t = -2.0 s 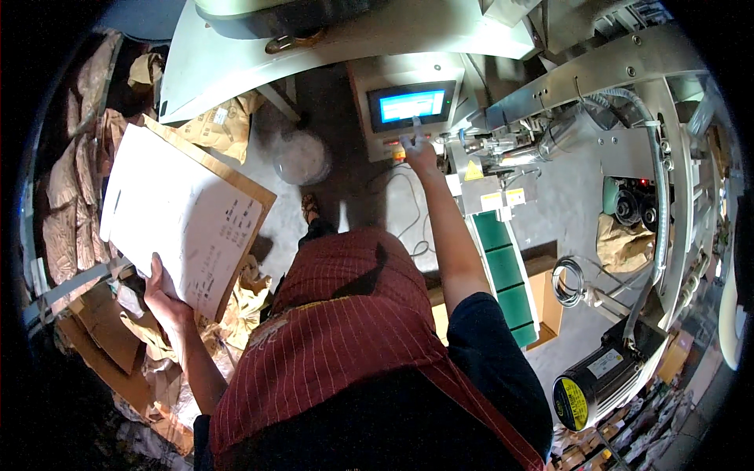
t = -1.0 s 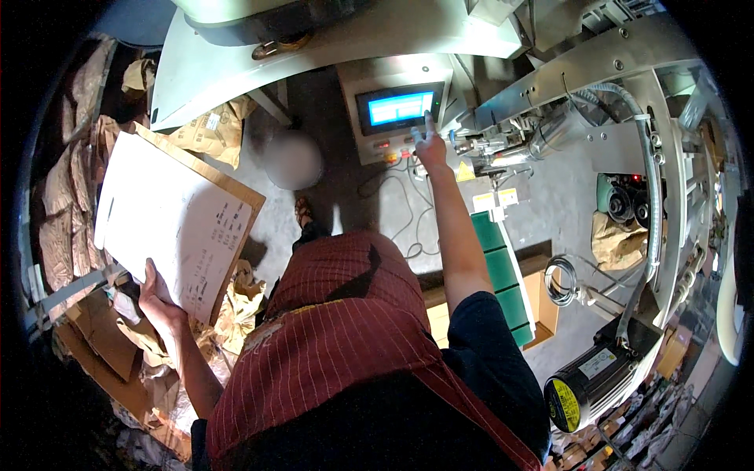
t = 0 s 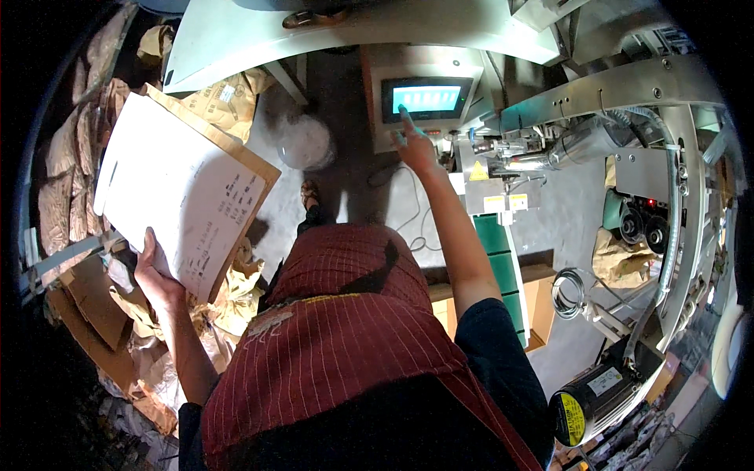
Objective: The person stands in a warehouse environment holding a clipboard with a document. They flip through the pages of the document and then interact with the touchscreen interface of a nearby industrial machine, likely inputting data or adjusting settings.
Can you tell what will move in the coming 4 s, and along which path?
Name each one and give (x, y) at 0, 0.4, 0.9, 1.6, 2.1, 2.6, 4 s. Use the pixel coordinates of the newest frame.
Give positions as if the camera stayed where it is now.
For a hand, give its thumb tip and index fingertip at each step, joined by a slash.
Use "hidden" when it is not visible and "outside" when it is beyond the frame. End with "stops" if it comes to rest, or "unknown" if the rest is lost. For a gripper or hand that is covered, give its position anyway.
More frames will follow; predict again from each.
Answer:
clipboard with white papers: (184, 190) (186, 188) (185, 187) (182, 186) (250, 176) (256, 176) (294, 200)
left hand: (144, 233)/(153, 224) (145, 232)/(157, 222) (144, 232)/(155, 221) (144, 235)/(144, 223) (209, 221)/(207, 206) (206, 213)/(212, 198) (244, 197)/(251, 184)
right hand: (394, 135)/(404, 106) (398, 129)/(409, 102) (427, 122)/(443, 101) (411, 140)/(418, 130) (369, 92)/(350, 93) (315, 126)/(323, 95) (361, 178)/(373, 155)

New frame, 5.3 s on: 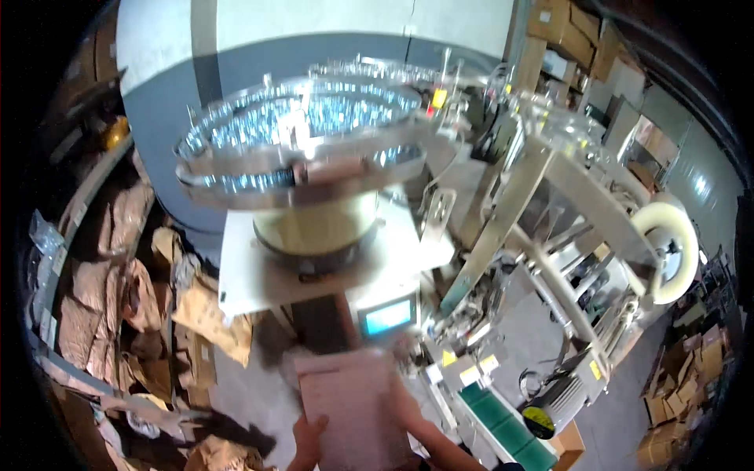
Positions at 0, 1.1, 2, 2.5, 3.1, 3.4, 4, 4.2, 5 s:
clipboard with white papers: (351, 414) (378, 390) (384, 391) (378, 392) (372, 394) (371, 394) (351, 398) stops
left hand: (326, 417)/(323, 412) (357, 393)/(358, 390) (362, 396)/(360, 393) (358, 399)/(356, 396) (353, 401)/(350, 398) (351, 402)/(348, 398) (329, 408)/(325, 404) stops
right hand: (383, 396)/(397, 372) (395, 393)/(382, 375) (398, 376)/(385, 360) (392, 378)/(380, 361) (386, 381)/(373, 365) (386, 380)/(375, 363) (401, 345)/(402, 338) stops

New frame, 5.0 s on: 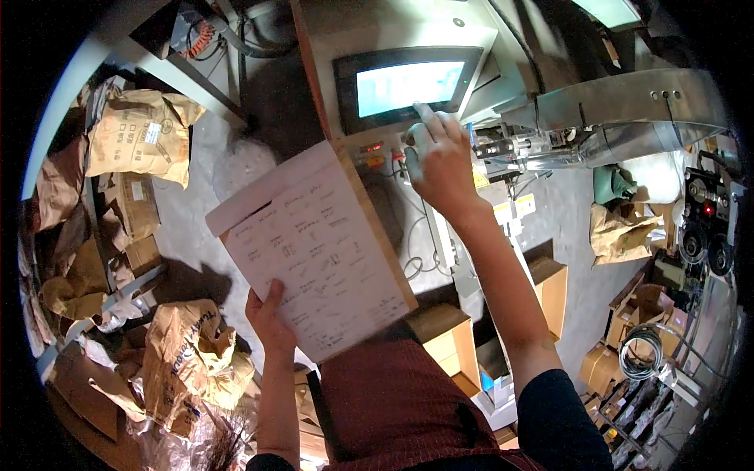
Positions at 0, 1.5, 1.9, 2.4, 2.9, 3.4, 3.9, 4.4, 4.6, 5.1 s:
right hand: (415, 148)/(416, 136) (425, 151)/(429, 128) (453, 123)/(457, 100) (453, 122)/(457, 101) (439, 149)/(443, 132) stops

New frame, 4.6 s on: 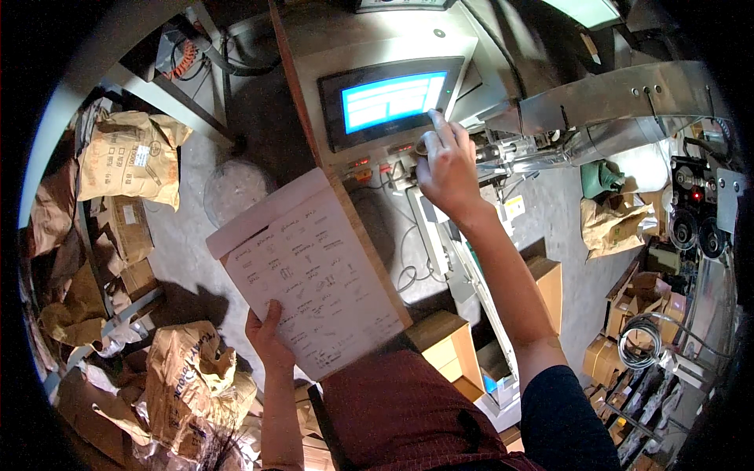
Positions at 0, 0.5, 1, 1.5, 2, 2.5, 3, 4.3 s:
clipboard with white papers: (311, 273) (312, 275) (315, 278) (314, 281) (313, 281) (317, 284) (317, 306) (316, 311)
left hand: (275, 303)/(270, 291) (275, 305)/(272, 292) (278, 307)/(274, 295) (278, 310)/(273, 296) (277, 309)/(272, 294) (279, 309)/(274, 297) (279, 319)/(275, 310) (275, 318)/(271, 302)
right hand: (427, 158)/(428, 142) (429, 160)/(429, 142) (427, 158)/(428, 142) (426, 157)/(428, 140) (423, 161)/(426, 144) (407, 213)/(402, 198) (383, 279)/(381, 261) (382, 310)/(383, 299)

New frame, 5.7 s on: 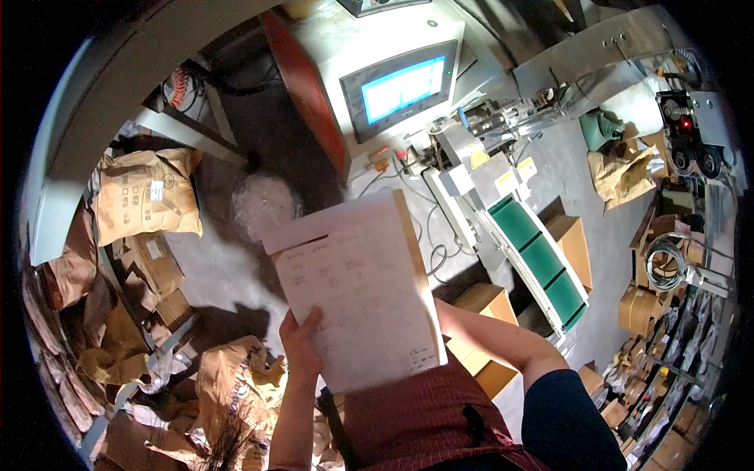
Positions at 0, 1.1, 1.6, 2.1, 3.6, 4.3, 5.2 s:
clipboard with white papers: (358, 290) (348, 298) (333, 301) (350, 294) (342, 292) stops
left hand: (317, 310)/(313, 299) (309, 316)/(304, 303) (299, 320)/(293, 307) (318, 316)/(311, 305) (310, 313)/(305, 303) stops
right hand: (392, 312)/(389, 305) (404, 290)/(400, 280) (440, 146)/(438, 129) (446, 138)/(443, 126) (450, 115)/(449, 93) (446, 125)/(442, 104) (448, 118)/(446, 93)

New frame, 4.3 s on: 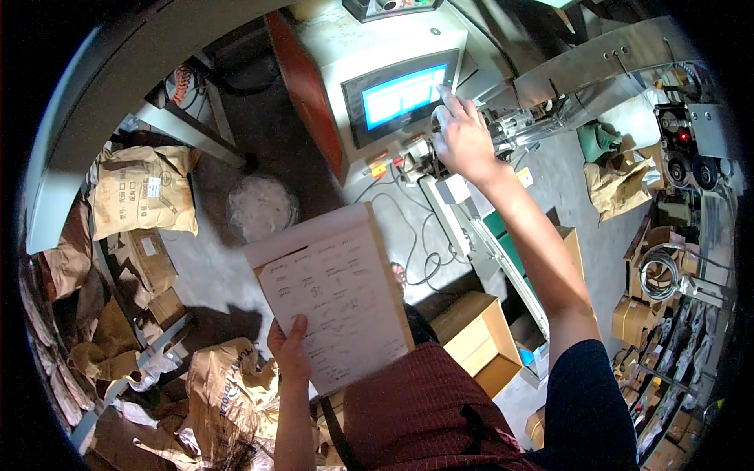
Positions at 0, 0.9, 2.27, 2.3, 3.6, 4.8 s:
clipboard with white papers: (332, 298) (334, 294) (322, 297) (320, 296) (49, 343) hidden
left hand: (302, 319)/(294, 308) (301, 313)/(294, 303) (282, 322)/(273, 307) (276, 324)/(267, 307) (160, 343)/(180, 317) unknown
right hand: (444, 133)/(442, 112) (447, 126)/(446, 101) (475, 165)/(475, 149) (491, 168)/(488, 155) (685, 108)/(680, 97) (671, 99)/(667, 93)

